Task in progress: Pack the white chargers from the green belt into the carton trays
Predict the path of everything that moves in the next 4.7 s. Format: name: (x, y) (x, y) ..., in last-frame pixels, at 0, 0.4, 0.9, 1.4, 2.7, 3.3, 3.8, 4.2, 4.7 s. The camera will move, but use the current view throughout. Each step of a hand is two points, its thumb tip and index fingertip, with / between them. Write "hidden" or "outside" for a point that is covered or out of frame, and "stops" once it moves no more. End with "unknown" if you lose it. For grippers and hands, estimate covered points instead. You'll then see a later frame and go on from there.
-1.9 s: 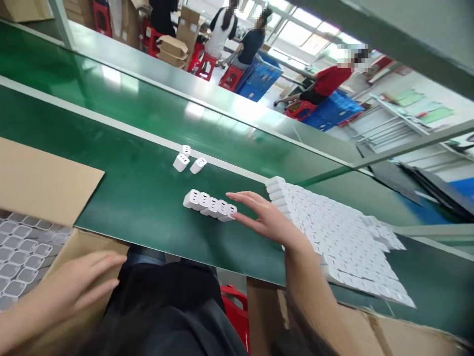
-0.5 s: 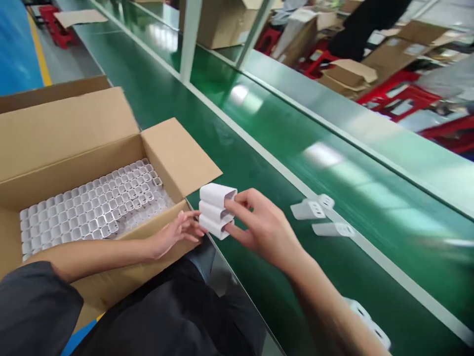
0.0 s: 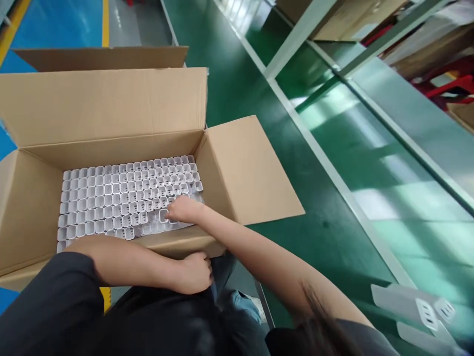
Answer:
row of three white chargers: (166, 213) (155, 214) hidden hidden hidden hidden hidden hidden hidden
pair of white chargers: outside outside outside outside (310, 278) (164, 216) (140, 228) (165, 212) (164, 218)
left hand: (202, 277)/(204, 276) (202, 278)/(206, 277) (196, 284)/(207, 273) (255, 326)/(263, 325) (329, 269)/(335, 273) (180, 269)/(190, 259) (181, 276)/(190, 263) (180, 275)/(189, 262) (180, 272)/(190, 261)
right hand: (174, 213)/(171, 216) (158, 213)/(158, 215) (202, 205)/(190, 194) outside (378, 321)/(353, 308) (167, 218)/(171, 221) (142, 231)/(149, 232) (167, 208)/(164, 212) (168, 216)/(174, 219)

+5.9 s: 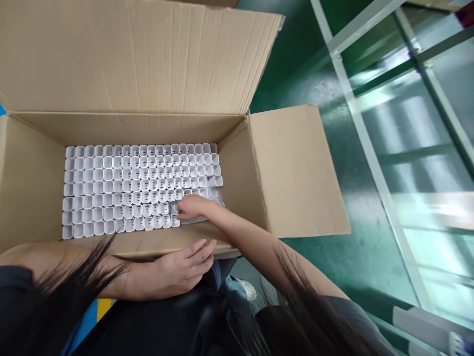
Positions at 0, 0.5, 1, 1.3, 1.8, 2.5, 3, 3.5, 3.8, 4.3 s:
white charger: (456, 333) (456, 333) (456, 333) (456, 333) (464, 336) outside outside outside outside outside
right hand: (178, 215)/(184, 215) (313, 238)/(293, 226) outside outside outside outside outside outside outside outside

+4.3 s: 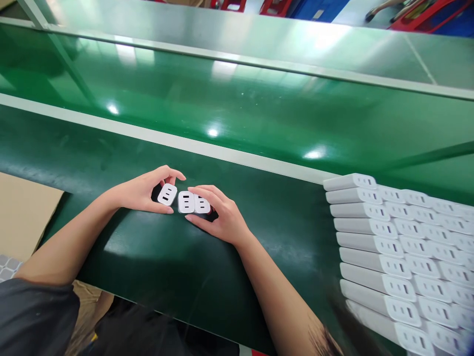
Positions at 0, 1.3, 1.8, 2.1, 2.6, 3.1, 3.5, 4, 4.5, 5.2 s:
white charger: (202, 204) (202, 205) (200, 204) (208, 191) outside outside outside hidden hidden hidden
white charger: (167, 195) (171, 205) (167, 203) (166, 200) (169, 198) (177, 192) (175, 188) (189, 213) (127, 276) (3, 290)
white charger: (186, 202) (186, 204) (183, 203) (197, 210) (197, 210) (202, 207) (196, 201) (206, 236) (80, 321) outside
left hand: (171, 212)/(185, 180) (165, 220)/(193, 186) (171, 227)/(195, 176) (168, 225)/(192, 176) (180, 223)/(195, 178) (197, 213)/(206, 180) (194, 203)/(197, 179) (206, 238)/(211, 204) (88, 302)/(122, 243) (80, 343)/(87, 309)
right hand: (188, 214)/(188, 192) (190, 216)/(190, 193) (181, 216)/(182, 189) (203, 207)/(217, 180) outside/(397, 355) outside outside/(453, 355) (295, 327)/(308, 319) (124, 298)/(110, 317) outside

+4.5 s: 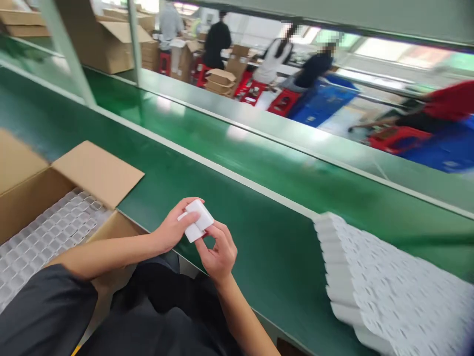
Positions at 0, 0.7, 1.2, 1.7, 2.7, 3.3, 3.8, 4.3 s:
white charger: (192, 226) (80, 221) (60, 237) (77, 255) (74, 261) (75, 261) (80, 255) (79, 255)
white charger: (200, 215) (84, 213) (58, 239) (80, 258) (79, 260) (81, 259) stops
left hand: (200, 211)/(201, 201) (129, 279)/(137, 257) (133, 283)/(138, 264) (133, 278)/(135, 271) (131, 285)/(132, 280) (130, 285)/(131, 281) stops
right hand: (199, 230)/(200, 229) (87, 213)/(91, 213) (63, 231)/(67, 232) (86, 249)/(85, 256) (81, 257)/(85, 262) (84, 251)/(77, 261) (94, 247)/(88, 257) (90, 249)/(89, 257)

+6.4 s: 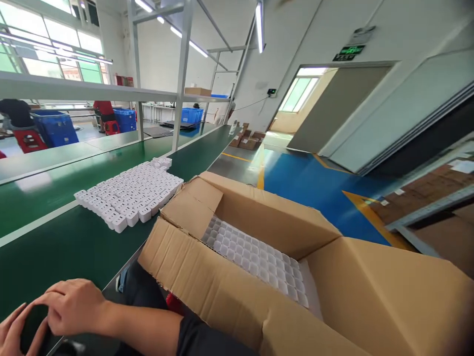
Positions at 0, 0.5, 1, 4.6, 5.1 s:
right hand: (44, 314)/(39, 309) (41, 312)/(36, 307) (110, 314)/(100, 317) (266, 272)/(270, 287) (267, 274)/(269, 284)

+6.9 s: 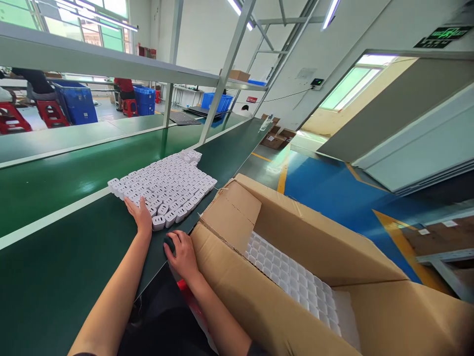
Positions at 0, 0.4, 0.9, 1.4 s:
left hand: (142, 197)/(126, 197) (141, 197)/(125, 195) (140, 191)/(121, 185) (205, 228)/(204, 205)
right hand: (167, 243)/(166, 235) (164, 230)/(166, 225) (165, 228)/(166, 226) (179, 307)/(177, 288)

